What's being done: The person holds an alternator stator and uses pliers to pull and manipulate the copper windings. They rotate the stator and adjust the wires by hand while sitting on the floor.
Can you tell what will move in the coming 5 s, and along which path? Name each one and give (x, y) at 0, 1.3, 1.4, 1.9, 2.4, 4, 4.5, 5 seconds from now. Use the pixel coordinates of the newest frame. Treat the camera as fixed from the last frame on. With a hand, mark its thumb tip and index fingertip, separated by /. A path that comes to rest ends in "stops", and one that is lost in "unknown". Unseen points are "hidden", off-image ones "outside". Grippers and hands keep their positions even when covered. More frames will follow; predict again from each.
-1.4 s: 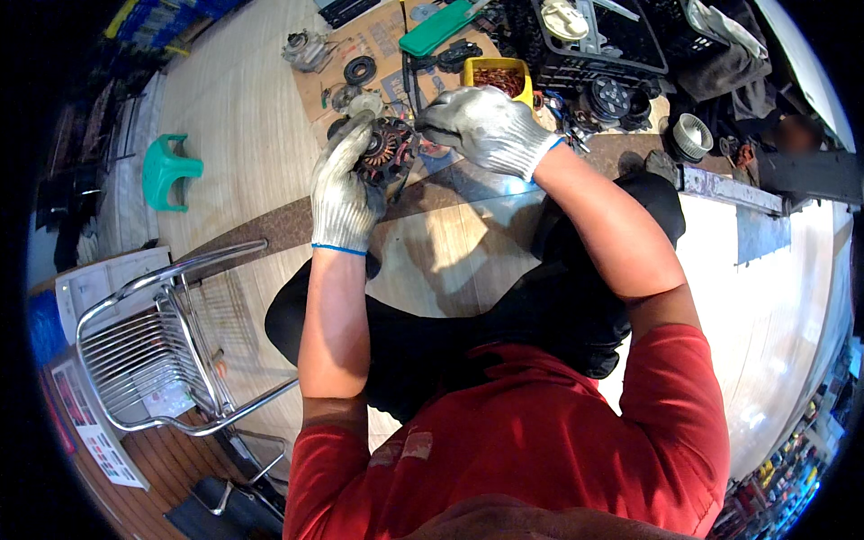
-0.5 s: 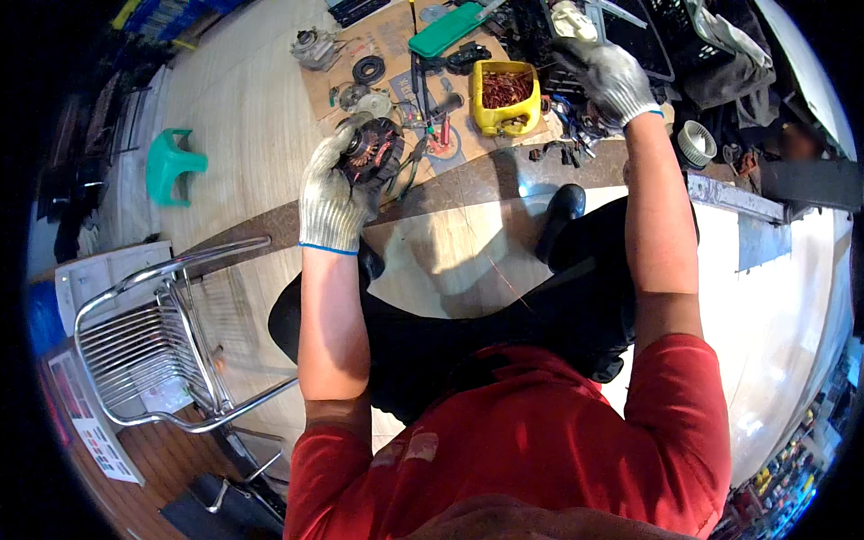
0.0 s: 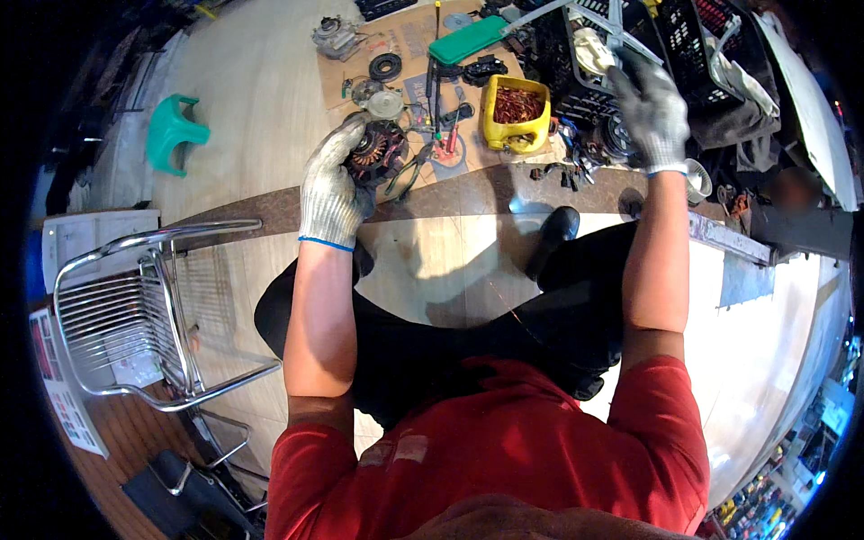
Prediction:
alternator stator with copper windings: (377, 151) (403, 136) (395, 134) (361, 127) (376, 134) (394, 146) (419, 150) (404, 138)
long copper wire strand: hidden (438, 159) (431, 166) (445, 129) hidden hidden (449, 138) (446, 159)
left hand: (350, 128)/(369, 116) (411, 110)/(382, 101) (397, 107)/(370, 100) (328, 110)/(346, 106) (346, 117)/(359, 105) (364, 125)/(387, 113) (400, 129)/(413, 109) (385, 118)/(381, 109)
right hand: (608, 74)/(618, 53) (465, 178)/(458, 165) (462, 185)/(454, 172) (490, 148)/(492, 131) (547, 102)/(553, 71) (474, 138)/(470, 104) (473, 150)/(465, 135) (478, 174)/(473, 163)

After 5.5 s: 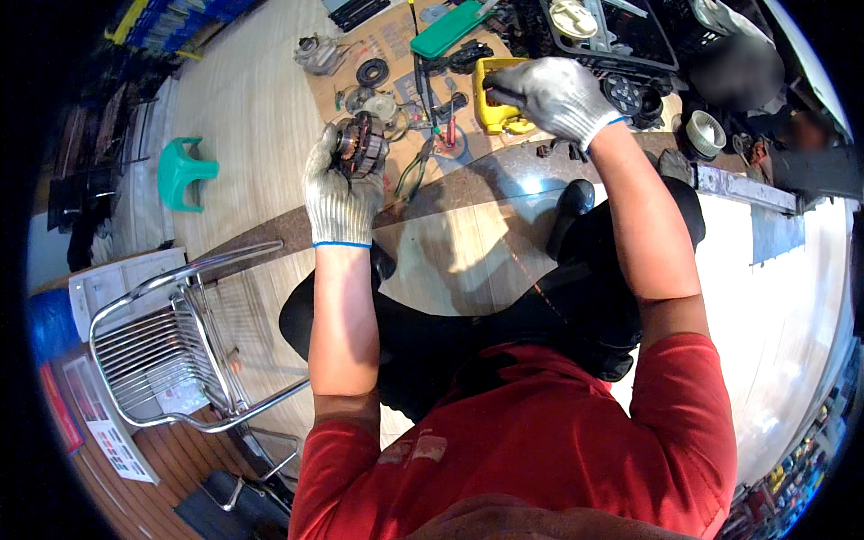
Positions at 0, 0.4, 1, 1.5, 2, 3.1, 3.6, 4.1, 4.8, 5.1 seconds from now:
alternator stator with copper windings: (360, 146) (353, 153) (384, 140) (403, 141) (381, 142) (463, 183) (461, 179) (453, 172) (468, 185) (484, 185)
long copper wire strand: (439, 105) (438, 107) (436, 110) (435, 113) (570, 119) hidden (502, 190) (543, 186) (598, 211) (601, 233)
left hand: (323, 130)/(338, 126) (319, 137)/(332, 134) (354, 126)/(360, 112) (378, 126)/(389, 113) (347, 124)/(367, 108) (452, 179)/(441, 146) (447, 156)/(448, 138) (419, 151)/(438, 137) (445, 162)/(452, 143) (460, 161)/(469, 139)
right hand: (498, 95)/(497, 82) (555, 77)/(555, 60) (494, 120)/(487, 84) (467, 123)/(458, 112) (680, 134)/(674, 118) (525, 199)/(529, 154) (517, 207)/(519, 186) (578, 206)/(577, 190) (706, 265)/(705, 236) (710, 203)/(733, 157)

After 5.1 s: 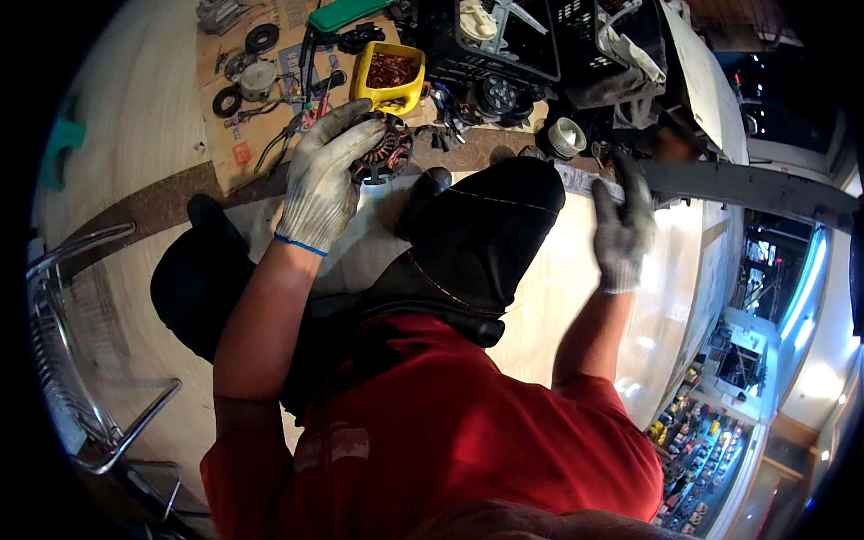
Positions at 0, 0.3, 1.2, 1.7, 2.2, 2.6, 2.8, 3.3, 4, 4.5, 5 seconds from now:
alternator stator with copper windings: (383, 148) (390, 153) (366, 145) (366, 142) (378, 147) (374, 153) (377, 150) (389, 159) (372, 149) (380, 157) (349, 132)
long copper wire strand: (493, 200) (421, 148) (451, 165) (507, 189) (478, 168) (446, 146) (512, 173) (481, 173) (411, 174) (460, 128) (454, 216)
left hand: (369, 120)/(375, 103) (383, 130)/(385, 110) (351, 123)/(361, 109) (349, 119)/(360, 104) (362, 125)/(368, 109) (362, 130)/(368, 112) (361, 128)/(369, 112) (375, 136)/(382, 115) (367, 127)/(361, 113) (364, 130)/(372, 114) (336, 108)/(334, 102)
right hand: (587, 183)/(613, 150) (418, 169)/(425, 151) (489, 187)/(493, 172) (571, 226)/(572, 216) (538, 179)/(557, 141) (475, 170)/(480, 159) (584, 199)/(586, 190) (604, 219)/(628, 189) (429, 196)/(430, 172) (492, 135)/(500, 121) (498, 239)/(506, 226)

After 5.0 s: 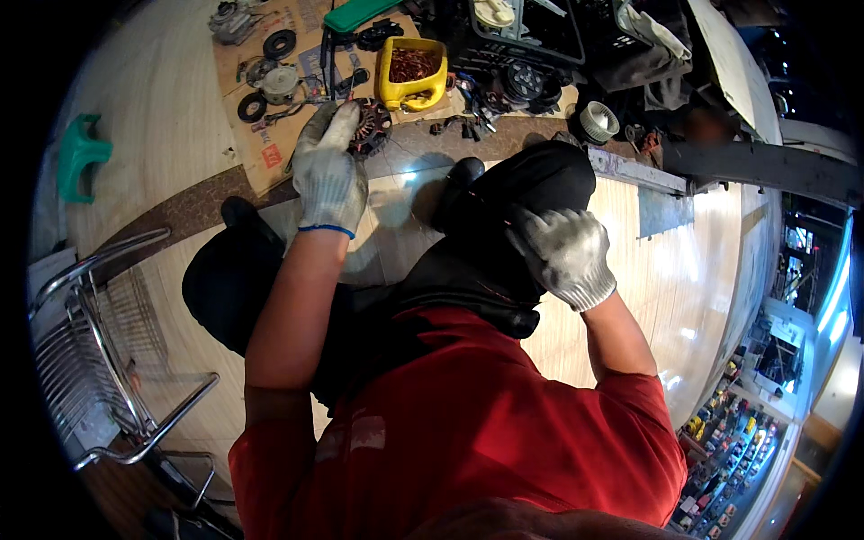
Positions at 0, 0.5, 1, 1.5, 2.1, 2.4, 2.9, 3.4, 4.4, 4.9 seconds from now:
alternator stator with copper windings: (367, 127) (343, 119) (346, 120) (371, 123) (383, 134) (354, 127) (381, 137) (403, 151) (374, 138) (390, 143)
long copper wire strand: (479, 205) (498, 242) (511, 180) (502, 172) (485, 157) (521, 158) (534, 166) (436, 138) hidden hidden
left hand: (351, 105)/(349, 99) (331, 124)/(319, 98) (329, 115)/(326, 95) (355, 120)/(346, 97) (357, 114)/(366, 101) (331, 103)/(339, 95) (360, 121)/(369, 103) (385, 128)/(386, 104) (347, 119)/(361, 104) (380, 139)/(375, 114)
right hand: (526, 227)/(533, 213) (545, 277)/(558, 274) (601, 238)/(602, 226) (457, 176)/(453, 139) (515, 173)/(515, 158) (610, 203)/(611, 193) (624, 219)/(640, 192) (448, 158)/(444, 139) (483, 196)/(484, 184) (478, 174)/(488, 128)

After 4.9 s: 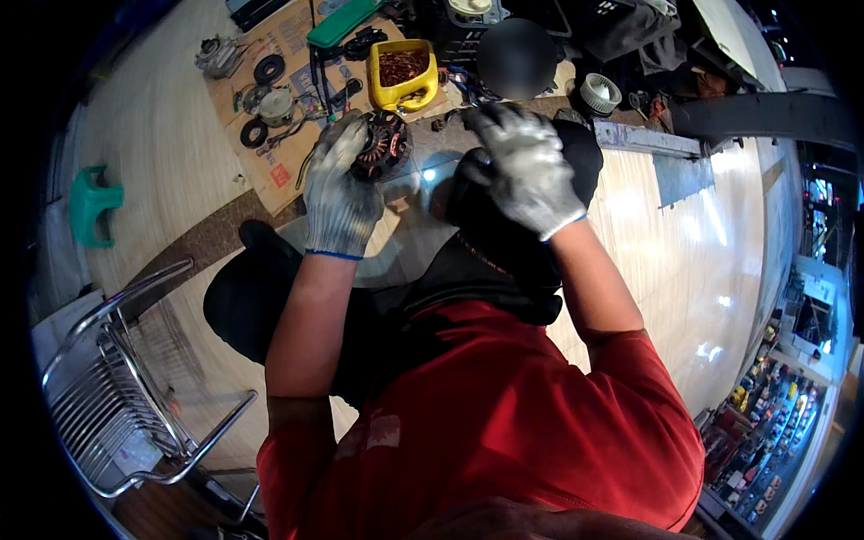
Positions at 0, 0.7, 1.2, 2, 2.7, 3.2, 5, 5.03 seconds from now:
alternator stator with copper windings: (381, 146) (365, 149) (355, 144) (381, 149) (386, 145) (396, 157) (381, 149) (379, 149)
long copper wire strand: hidden (504, 148) (522, 149) (490, 162) (431, 189) (479, 122) (429, 190) (432, 187)
left hand: (370, 144)/(361, 121) (342, 130)/(352, 118) (327, 129)/(338, 113) (349, 136)/(361, 114) (370, 131)/(365, 114) (375, 144)/(385, 117) (366, 134)/(355, 118) (363, 133)/(354, 117)
right hand: (473, 162)/(474, 115) (553, 162)/(556, 148) (658, 190)/(656, 183) (440, 156)/(433, 115) (465, 194)/(464, 179) (516, 117)/(518, 98) (458, 194)/(456, 179) (462, 192)/(460, 180)

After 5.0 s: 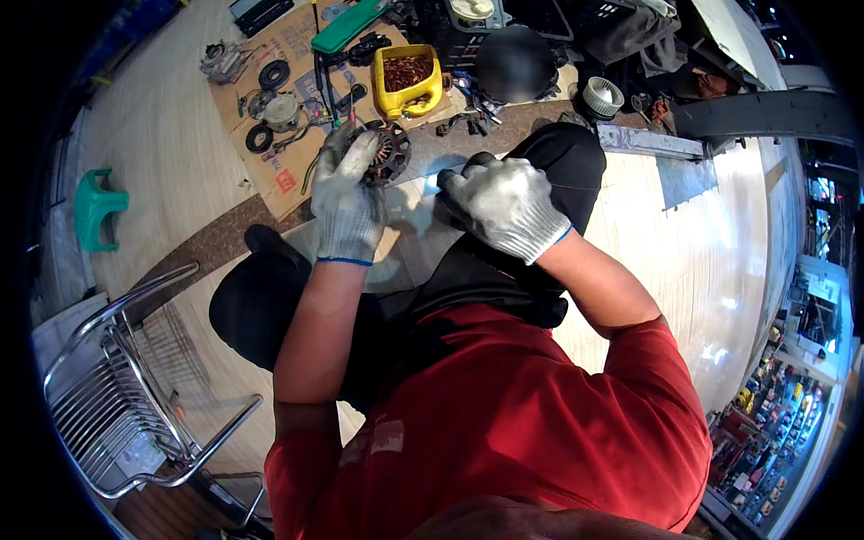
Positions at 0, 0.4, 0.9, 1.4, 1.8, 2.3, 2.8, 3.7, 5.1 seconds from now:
alternator stator with copper windings: (385, 153) (390, 157) (374, 150) (355, 151) (349, 153) (337, 154) (383, 152) (387, 152) (345, 147)
long copper wire strand: (437, 190) (476, 129) (518, 144) (535, 140) (557, 148) (519, 174) (540, 164) (432, 191) (512, 137)
left hand: (368, 137)/(359, 121) (367, 143)/(376, 122) (351, 140)/(362, 117) (323, 138)/(340, 120) (315, 144)/(331, 122) (308, 141)/(327, 120) (354, 147)/(365, 121) (370, 138)/(364, 123) (324, 135)/(336, 116)
right hand: (468, 195)/(466, 183) (511, 135)/(518, 121) (621, 163)/(621, 149) (676, 180)/(674, 181) (689, 196)/(685, 192) (654, 228)/(654, 228) (669, 170)/(670, 157) (474, 191)/(465, 179) (600, 159)/(602, 145)

